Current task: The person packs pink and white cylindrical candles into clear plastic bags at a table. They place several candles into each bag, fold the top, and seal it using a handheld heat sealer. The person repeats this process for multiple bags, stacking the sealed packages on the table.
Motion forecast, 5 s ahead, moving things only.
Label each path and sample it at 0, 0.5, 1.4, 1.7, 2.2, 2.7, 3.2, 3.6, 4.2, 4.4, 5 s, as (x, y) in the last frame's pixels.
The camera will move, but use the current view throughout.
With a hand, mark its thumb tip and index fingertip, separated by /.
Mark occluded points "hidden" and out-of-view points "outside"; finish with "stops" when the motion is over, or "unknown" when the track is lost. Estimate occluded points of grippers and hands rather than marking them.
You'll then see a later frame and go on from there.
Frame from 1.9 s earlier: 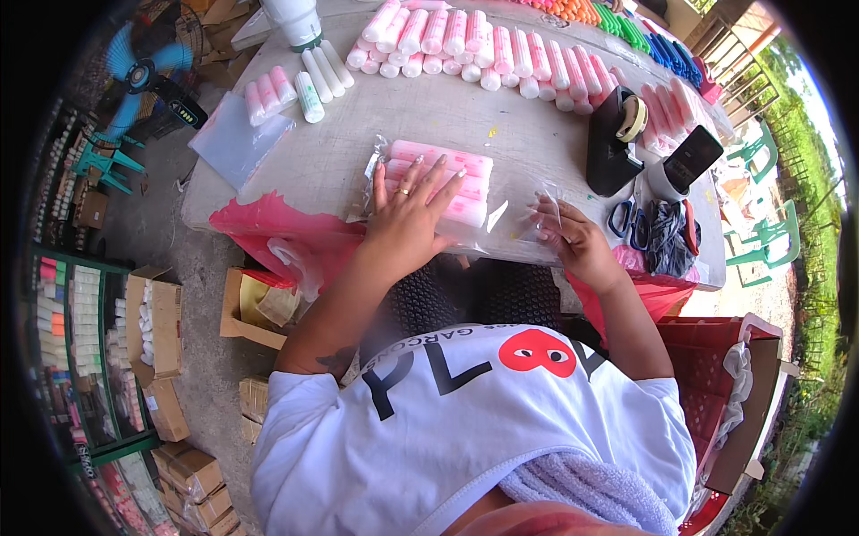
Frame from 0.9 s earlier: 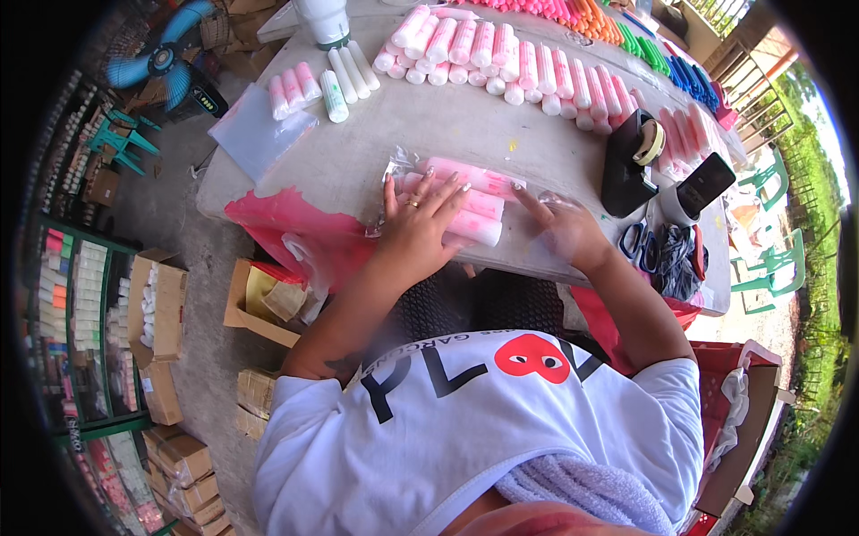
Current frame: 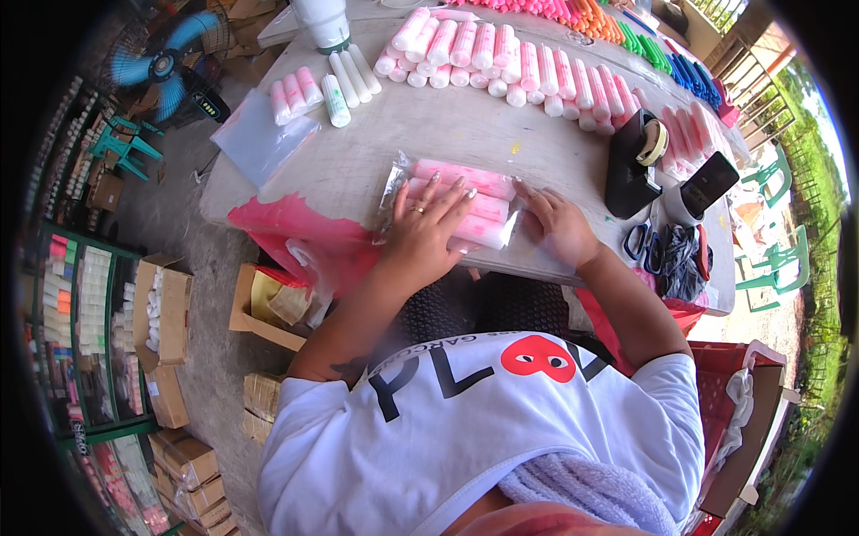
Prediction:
clear bag of three large pink candles: (460, 204) (457, 202) (473, 196) (469, 192) (473, 192) (477, 191) stops
left hand: (468, 244)/(471, 196) (467, 242)/(471, 194) (476, 252)/(478, 242) (475, 251)/(478, 240) (484, 240)/(486, 234) (450, 236)/(454, 224) (480, 230)/(490, 206) (486, 210)/(489, 207) (480, 206)/(480, 206) stops
right hand: (524, 215)/(516, 182) (530, 221)/(508, 184) (528, 241)/(527, 233) (541, 216)/(533, 195) (531, 247)/(526, 230) (514, 239)/(508, 227) (514, 236)/(511, 229) (559, 230)/(574, 234) (654, 172)/(642, 177) (648, 166)/(639, 167) (567, 223)/(575, 220)

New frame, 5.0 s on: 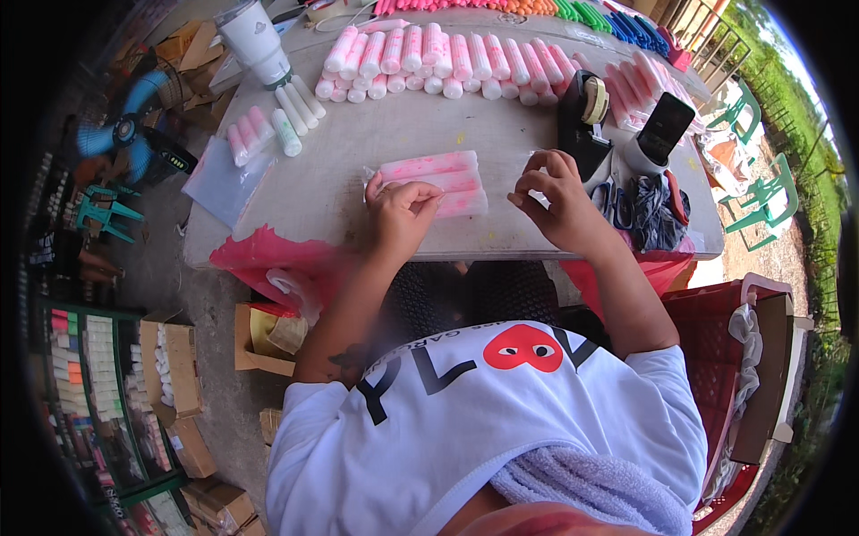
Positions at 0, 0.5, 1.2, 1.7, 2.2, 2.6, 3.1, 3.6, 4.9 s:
clear bag of three large pink candles: (432, 185) (431, 184) (433, 183) (430, 183) (423, 186) (423, 189) (432, 189) (448, 209) (444, 190)
left hand: (434, 198)/(432, 198) (438, 194)/(435, 194) (431, 197)/(429, 196) (431, 197)/(428, 196) (432, 207)/(426, 195) (389, 207)/(379, 212) (389, 205)/(380, 210) (426, 214)/(410, 202) (426, 168)/(431, 134)
right hand: (519, 197)/(526, 192) (484, 179)/(508, 159) (602, 130)/(594, 137) (596, 167)/(595, 166) (441, 172)/(440, 175) (427, 193)/(429, 188) (431, 182)/(449, 170) (483, 206)/(481, 218) (467, 181)/(472, 143)

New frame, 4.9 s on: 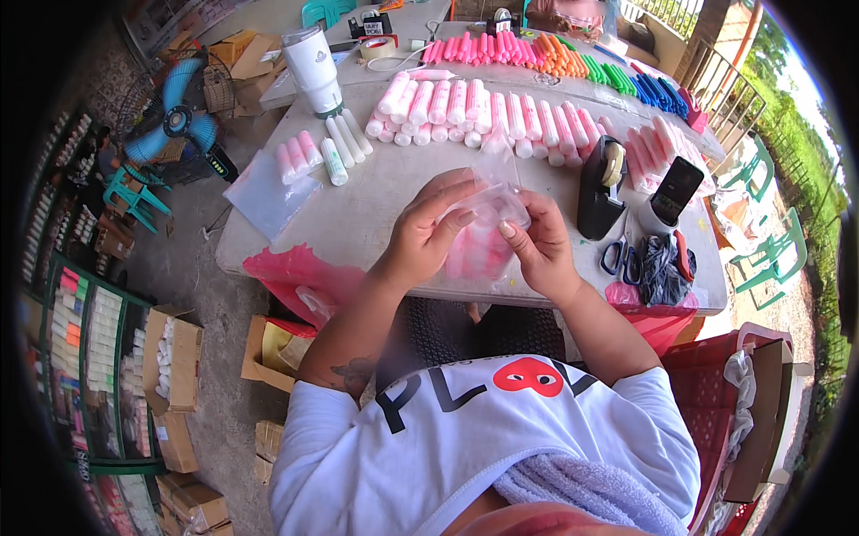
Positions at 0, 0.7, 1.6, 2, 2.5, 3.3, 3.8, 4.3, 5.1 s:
clear bag of three large pink candles: (481, 236) (478, 244) (481, 205) (463, 195) (471, 209) (477, 205) (475, 201) (480, 205) (484, 201)
left hand: (468, 215)/(476, 186) (467, 199)/(479, 181) (470, 180)/(470, 186) (446, 162)/(451, 160) (458, 184)/(469, 179) (458, 178)/(472, 171) (452, 191)/(467, 171) (473, 206)/(477, 180) (472, 205)/(479, 179)
right hand: (501, 231)/(508, 198) (522, 210)/(509, 207) (513, 175)/(505, 166) (488, 163)/(488, 154) (508, 190)/(501, 175) (515, 184)/(510, 173) (516, 199)/(504, 168) (512, 205)/(506, 176) (613, 213)/(613, 214)

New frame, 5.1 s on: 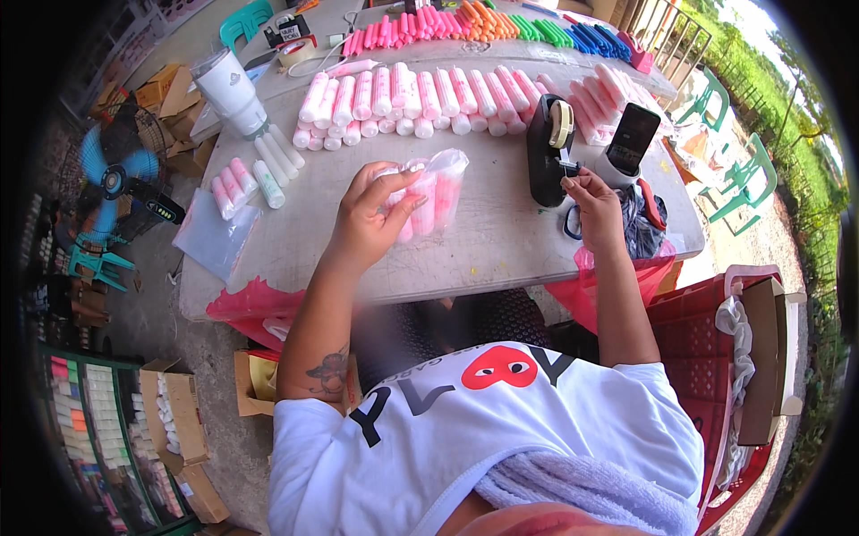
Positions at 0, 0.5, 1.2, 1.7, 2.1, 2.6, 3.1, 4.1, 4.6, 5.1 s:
clear bag of three large pink candles: (423, 196) (432, 197) (424, 193) (420, 192) (428, 189) (447, 176) (439, 183) (449, 172) (457, 165) (268, 211)
left hand: (411, 202)/(412, 174) (424, 207)/(427, 184) (414, 197)/(411, 169) (411, 192)/(396, 167) (422, 193)/(401, 172) (447, 204)/(429, 188) (426, 212)/(414, 182) (451, 205)/(424, 177) (459, 211)/(439, 147) (256, 247)/(248, 223)
right hand: (568, 174)/(568, 175) (499, 166)/(503, 164) (482, 192)/(495, 180) (564, 154)/(560, 162) (549, 173)/(548, 177) (446, 174)/(472, 200) (558, 146)/(559, 153) (510, 168)/(497, 179) (452, 176)/(467, 203) (436, 248)/(444, 244)

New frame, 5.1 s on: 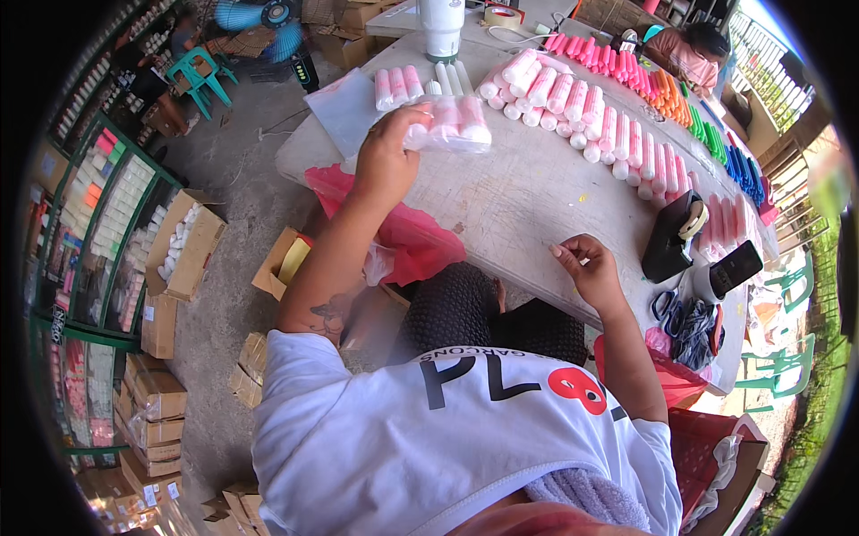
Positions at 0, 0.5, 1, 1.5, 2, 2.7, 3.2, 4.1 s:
clear bag of three large pink candles: (450, 125) (352, 121) (357, 121) (362, 114) (355, 123) (360, 127) (376, 150) (378, 147)
stack of clear plastic bags: (349, 113) (349, 113) (349, 113) (349, 113) (349, 113) (339, 98) (342, 109) (336, 111)
left hand: (412, 146)/(425, 121) (332, 146)/(342, 126) (337, 238)/(330, 229) (400, 131)/(365, 104) (384, 153)/(358, 119) (354, 165)/(340, 131) (372, 204)/(370, 169) (407, 198)/(403, 156)
right hand: (555, 252)/(561, 254) (537, 216)/(541, 199) (488, 184)/(484, 166) (448, 162)/(447, 139) (395, 131)/(392, 105) (399, 137)/(395, 131) (401, 117)/(401, 86) (382, 111)/(386, 84)

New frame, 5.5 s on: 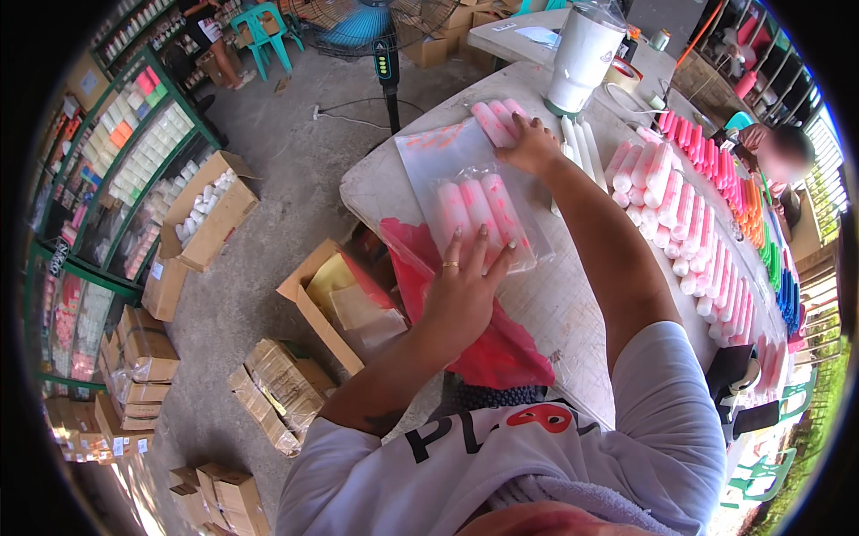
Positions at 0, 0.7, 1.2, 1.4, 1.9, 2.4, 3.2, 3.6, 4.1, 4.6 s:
clear bag of three large pink candles: (481, 221) (493, 204) (482, 201) (489, 195) (550, 98) (520, 105) (530, 115) stops
stack of clear plastic bags: (460, 185) (460, 185) (460, 185) (460, 185) (460, 185) (471, 178) (495, 217) (488, 211) (496, 208) (490, 218)
left hand: (489, 277)/(507, 245) (497, 249)/(494, 226) (488, 242)/(482, 213) (492, 245)/(473, 208) (502, 276)/(492, 236) (500, 276)/(493, 238) (486, 257)/(482, 220) (477, 257)/(478, 222) (480, 256)/(477, 241) (484, 261)/(482, 245)
right hand: (504, 155)/(511, 114) (510, 224)/(545, 229) (508, 206)/(529, 210) (512, 197)/(511, 206) (557, 93)/(588, 90) (540, 119)/(553, 123) outside/(404, 519) (480, 430)/(472, 411) (564, 321)/(565, 309) (511, 261)/(508, 248)

